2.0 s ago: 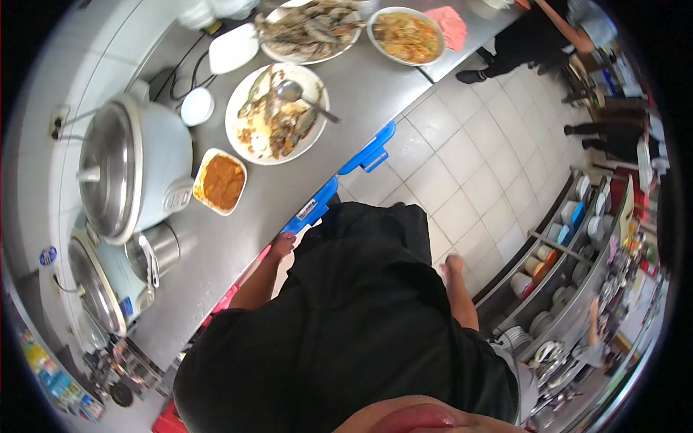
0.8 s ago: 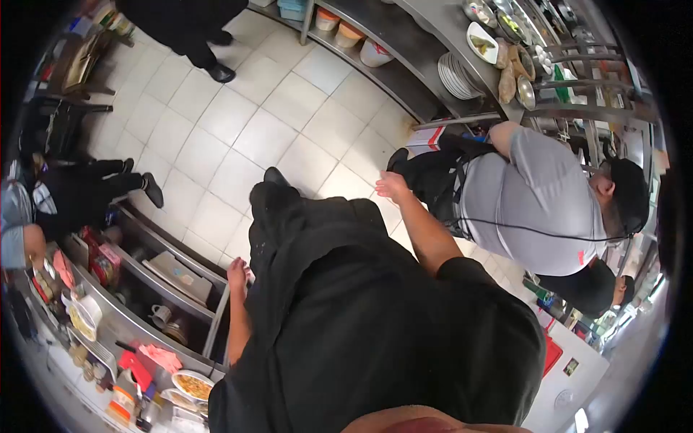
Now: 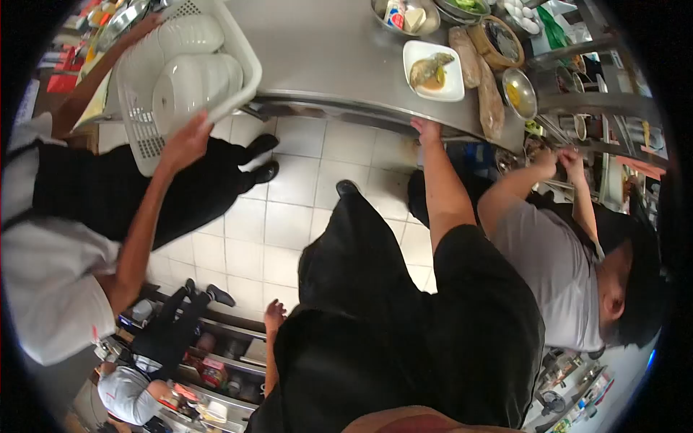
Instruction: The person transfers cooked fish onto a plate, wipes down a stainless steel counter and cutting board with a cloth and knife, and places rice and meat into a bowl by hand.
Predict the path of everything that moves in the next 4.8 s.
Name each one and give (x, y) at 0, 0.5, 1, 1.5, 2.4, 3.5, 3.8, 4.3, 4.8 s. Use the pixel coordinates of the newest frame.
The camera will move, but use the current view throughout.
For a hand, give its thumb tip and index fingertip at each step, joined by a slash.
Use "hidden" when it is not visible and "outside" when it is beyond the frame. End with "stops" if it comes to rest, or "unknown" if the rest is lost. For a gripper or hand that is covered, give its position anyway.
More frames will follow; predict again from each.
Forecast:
small round white plate: hidden hidden hidden hidden (255, 256) (338, 402) (381, 413) (397, 422) (405, 422)
left hand: (279, 302)/(279, 298) (282, 266)/(280, 263) (286, 260)/(283, 262) (286, 245)/(286, 244) (235, 281)/(243, 268) (353, 410)/(350, 402) (396, 417)/(393, 410) (411, 427)/(408, 419) (418, 425)/(416, 418)
right hand: (431, 108)/(429, 109) (406, 71)/(419, 69) (422, 74)/(432, 71) (410, 80)/(419, 76) (276, 236)/(270, 228) (290, 388)/(288, 387) (335, 423)/(332, 423) outside outside

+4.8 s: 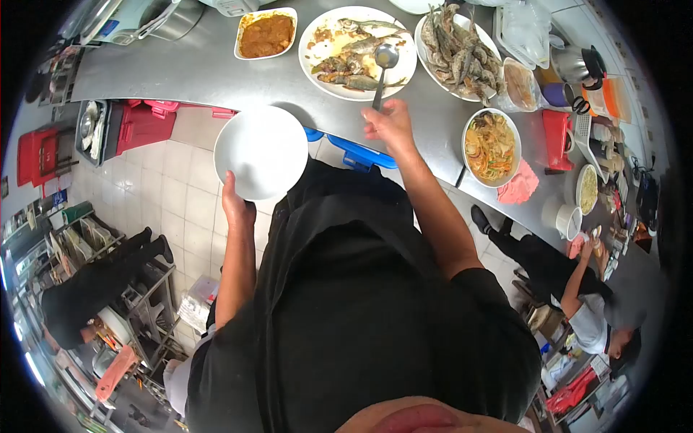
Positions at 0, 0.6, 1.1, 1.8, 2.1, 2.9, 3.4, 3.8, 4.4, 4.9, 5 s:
small round white plate: (261, 153) (237, 109) (235, 109) (242, 111) (243, 112) (246, 108) (252, 104) (262, 97) (258, 95) stops
metal serving spoon: (382, 74) (404, 45) (401, 36) (380, 33) (369, 34) (350, 53) (366, 50) (340, 54) (284, 75) (354, 88) (355, 84)
whole cooked fish: (364, 26) (364, 26) (370, 27) (351, 26) (334, 37) (327, 46) (340, 41) (305, 54) (251, 91) (252, 98) (253, 98)
left hand: (228, 172)/(238, 164) (201, 116)/(216, 113) (200, 117)/(214, 116) (205, 121)/(219, 117) (207, 121)/(221, 119) (209, 118)/(223, 113) (211, 113)/(226, 108) (219, 104)/(236, 99) (213, 104)/(232, 95) (211, 107)/(230, 100) (211, 108)/(229, 100)
right hand: (368, 108)/(385, 105) (409, 51)/(407, 51) (408, 39)/(406, 39) (394, 31)/(387, 33) (380, 31)/(373, 31) (376, 54)/(366, 54) (396, 56)/(382, 53) (375, 54)/(358, 55) (287, 86)/(283, 78) (375, 102)/(368, 91) (371, 99)/(366, 89)

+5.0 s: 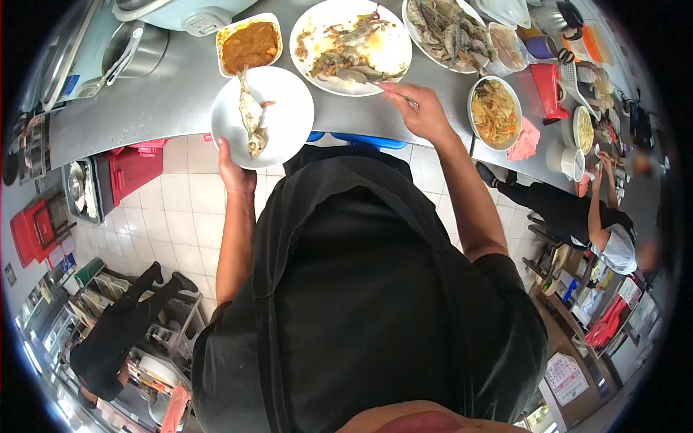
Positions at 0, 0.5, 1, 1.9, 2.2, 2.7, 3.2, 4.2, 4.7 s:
small round white plate: (263, 117) (264, 122) (264, 126) (228, 111) (224, 109) (243, 119) (268, 118) (271, 117) (297, 101)
metal serving spoon: (370, 82) (374, 54) (420, 58) (432, 73) (441, 82) (412, 67) (410, 48) (411, 50) (443, 58)
whole cooked fish: (251, 114) (251, 118) (251, 123) (224, 115) (223, 115) (234, 120) (252, 119) (260, 115) (286, 98)
cooked fish with broken flesh: (361, 31) (361, 31) (361, 31) (361, 31) (361, 31) (361, 31) (361, 31) (361, 31) (385, 19)
right hand: (392, 96)/(383, 86) (392, 64)/(387, 55) (445, 64)/(438, 60) (451, 82)/(445, 77) (459, 91)/(453, 85) (441, 76)/(433, 74) (437, 77)/(429, 66) (389, 74)/(386, 72) (405, 74)/(399, 68)

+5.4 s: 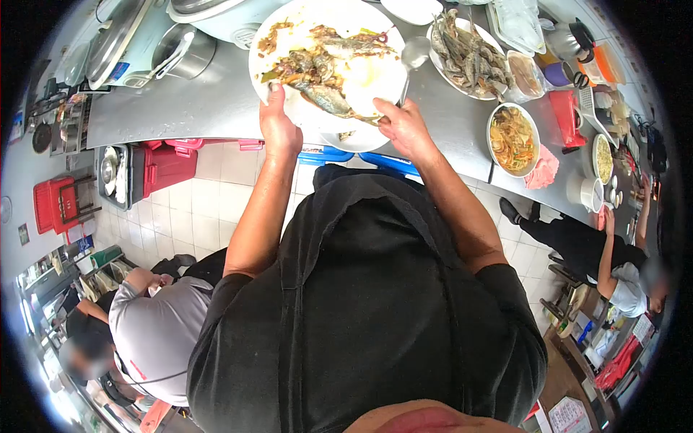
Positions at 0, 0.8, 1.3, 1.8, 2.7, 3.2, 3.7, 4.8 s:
large white serving platter: (329, 65) (313, 86) (311, 90) (305, 91) (294, 91) (294, 93) (296, 92) (303, 92)
metal serving spoon: (408, 74) (365, 73) (359, 72) (362, 76) (362, 88) (362, 89) (363, 89) (365, 83)
cooked fish with broken flesh: (352, 45) (349, 66) (345, 71) (342, 71) (347, 76) (348, 76) (348, 75) (359, 71)
left hand: (276, 84)/(279, 71) (272, 92)/(272, 83) (270, 93)/(271, 86) unknown
right hand: (377, 100)/(373, 99) (385, 91)/(384, 93) (385, 91)/(380, 87) (385, 104)/(376, 84) (378, 116)/(371, 93) (378, 116)/(371, 95) (380, 115)/(372, 95) (392, 97)/(383, 83)

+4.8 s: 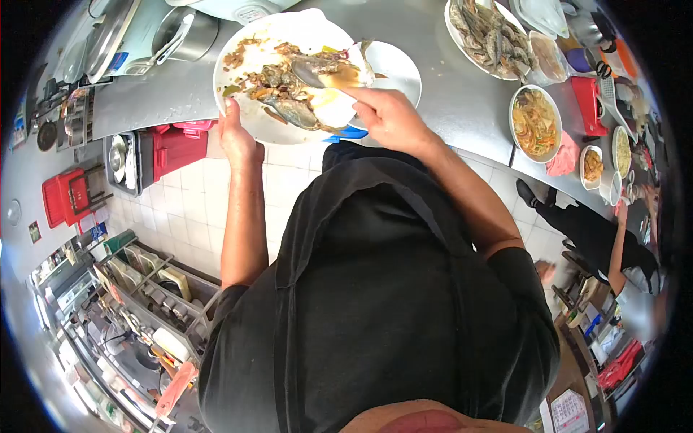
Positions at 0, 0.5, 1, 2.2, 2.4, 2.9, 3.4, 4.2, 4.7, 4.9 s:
large white serving platter: (289, 77) (290, 81) (290, 83) (292, 78) (292, 78) (292, 78) (292, 77) (300, 70) (326, 72) (336, 74)
metal serving spoon: (326, 86) (345, 57) (346, 79) (435, 64) (431, 83) (430, 65) (337, 97) (318, 113) (338, 116) (345, 116)
cooked fish with broken flesh: (326, 66) (320, 69) (322, 94) (398, 63) (402, 80) (393, 91) stops
left hand: (230, 99)/(236, 87) (231, 99)/(239, 90) (236, 99)/(244, 90) (238, 100)/(244, 90) (238, 101)/(243, 91) (236, 100)/(242, 89) (235, 97)/(240, 84) (244, 83)/(244, 68) (268, 86)/(262, 65) (279, 86)/(271, 63)
right hand: (360, 99)/(349, 83) (371, 62)/(363, 57) (366, 81)/(362, 79) (458, 73)/(456, 70) (448, 92)/(445, 87) (453, 84)/(452, 75) (362, 116)/(355, 104) (327, 143)/(326, 112) (350, 147)/(349, 114) (356, 147)/(355, 114)

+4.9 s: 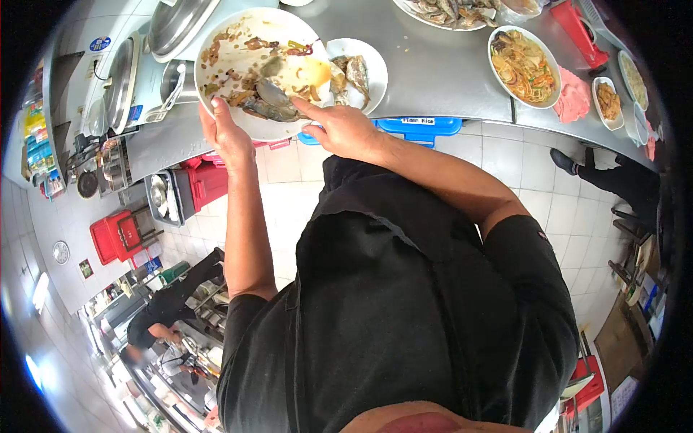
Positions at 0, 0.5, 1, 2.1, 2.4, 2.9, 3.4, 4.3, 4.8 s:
large white serving platter: (263, 75) (258, 75) (263, 64) (268, 64) (267, 64) (266, 89) (268, 100) (274, 104) (302, 103)
metal serving spoon: (289, 106) (284, 102) (289, 93) (293, 93) (293, 93) (323, 98) (299, 90) (327, 90) (338, 93)
left hand: (216, 99)/(212, 85) (214, 99)/(212, 85) (219, 84)/(217, 72) (224, 86)/(219, 73) (222, 87)/(218, 74) (220, 119)/(220, 109) (223, 129)/(224, 119) (227, 139)/(234, 127) (249, 127)/(265, 115)
right hand: (308, 130)/(298, 102) (304, 123)/(292, 97) (307, 118)/(296, 90) (312, 120)/(300, 90) (312, 119)/(300, 90) (342, 114)/(327, 100) (315, 99)/(308, 89) (339, 98)/(340, 93) (347, 108)/(339, 100)

